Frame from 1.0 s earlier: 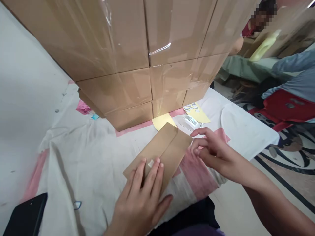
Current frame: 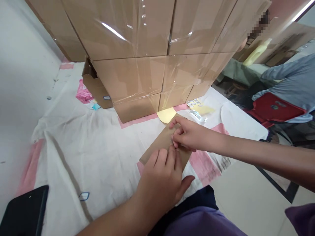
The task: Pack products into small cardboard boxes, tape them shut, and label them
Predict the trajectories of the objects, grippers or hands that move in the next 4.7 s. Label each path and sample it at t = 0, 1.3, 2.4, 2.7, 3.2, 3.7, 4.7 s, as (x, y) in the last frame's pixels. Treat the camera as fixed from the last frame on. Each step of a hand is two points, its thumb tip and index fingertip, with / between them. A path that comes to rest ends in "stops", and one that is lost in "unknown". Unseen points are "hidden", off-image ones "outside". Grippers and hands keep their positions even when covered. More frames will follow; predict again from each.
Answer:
small brown cardboard box: (166, 149) (173, 148) (174, 150) (174, 150) (175, 151) (180, 151) (185, 151)
strip of clear tape: (173, 134) (180, 141) (178, 146) (178, 146) (180, 146) (187, 146) (190, 149)
left hand: (194, 175)/(178, 149) (198, 172)/(183, 151) (203, 175)/(185, 154) (203, 175)/(186, 154) (202, 175)/(185, 155) (203, 175)/(188, 154) (187, 154)/(187, 145)
right hand: (172, 141)/(170, 129) (183, 146)/(183, 132) (180, 145)/(178, 141) (179, 144)/(180, 145) (179, 143)/(183, 146) (195, 154)/(206, 151) (195, 151)/(189, 132)

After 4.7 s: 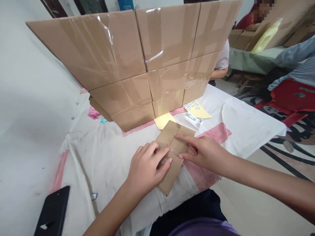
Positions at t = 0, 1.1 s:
right hand: (180, 154)/(175, 136) (192, 157)/(187, 154)

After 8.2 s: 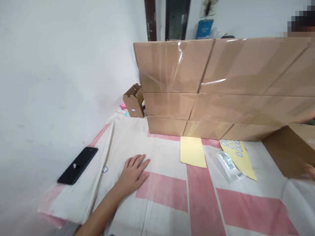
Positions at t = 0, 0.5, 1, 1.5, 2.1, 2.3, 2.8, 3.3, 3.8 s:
small blue-bordered label: (105, 169) (105, 169) (105, 169) (105, 169) (105, 169) (106, 168) (104, 163) (103, 156) hidden
white paper scrap: (75, 166) (75, 166) hidden hidden (100, 166) hidden hidden hidden hidden
left hand: (145, 173)/(149, 161) (117, 166)/(119, 161) (81, 159)/(87, 154) (84, 156)/(91, 155) (100, 167)/(103, 165) (102, 171)/(107, 167) (103, 170)/(104, 173) (101, 156)/(100, 158) (104, 126)/(101, 124)

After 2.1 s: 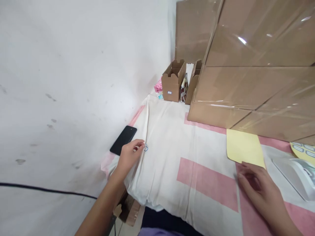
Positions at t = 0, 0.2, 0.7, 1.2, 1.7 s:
small blue-bordered label: (146, 148) (147, 147) (146, 142) (146, 136) hidden
left hand: (145, 146)/(146, 144) (145, 149)/(149, 146) (146, 149)/(147, 151) (146, 136)/(144, 138) (144, 107)/(141, 105)

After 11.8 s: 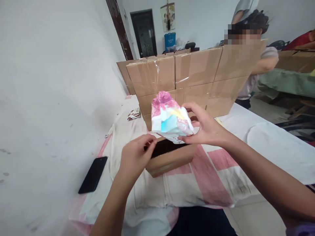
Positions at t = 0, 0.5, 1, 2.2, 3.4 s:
small brown cardboard box: (171, 156) (168, 160) (165, 153) (173, 153) (171, 156)
pink wet wipes pack: (171, 119) (163, 138) (162, 155) hidden hidden
left hand: (154, 141)/(155, 139) (160, 157)/(161, 145) (161, 161)/(150, 134) (152, 151)/(152, 136) (161, 163)/(157, 150)
right hand: (181, 137)/(178, 112) (176, 149)/(168, 132) (177, 159)/(165, 151) (189, 147)/(185, 127) (215, 134)/(218, 135)

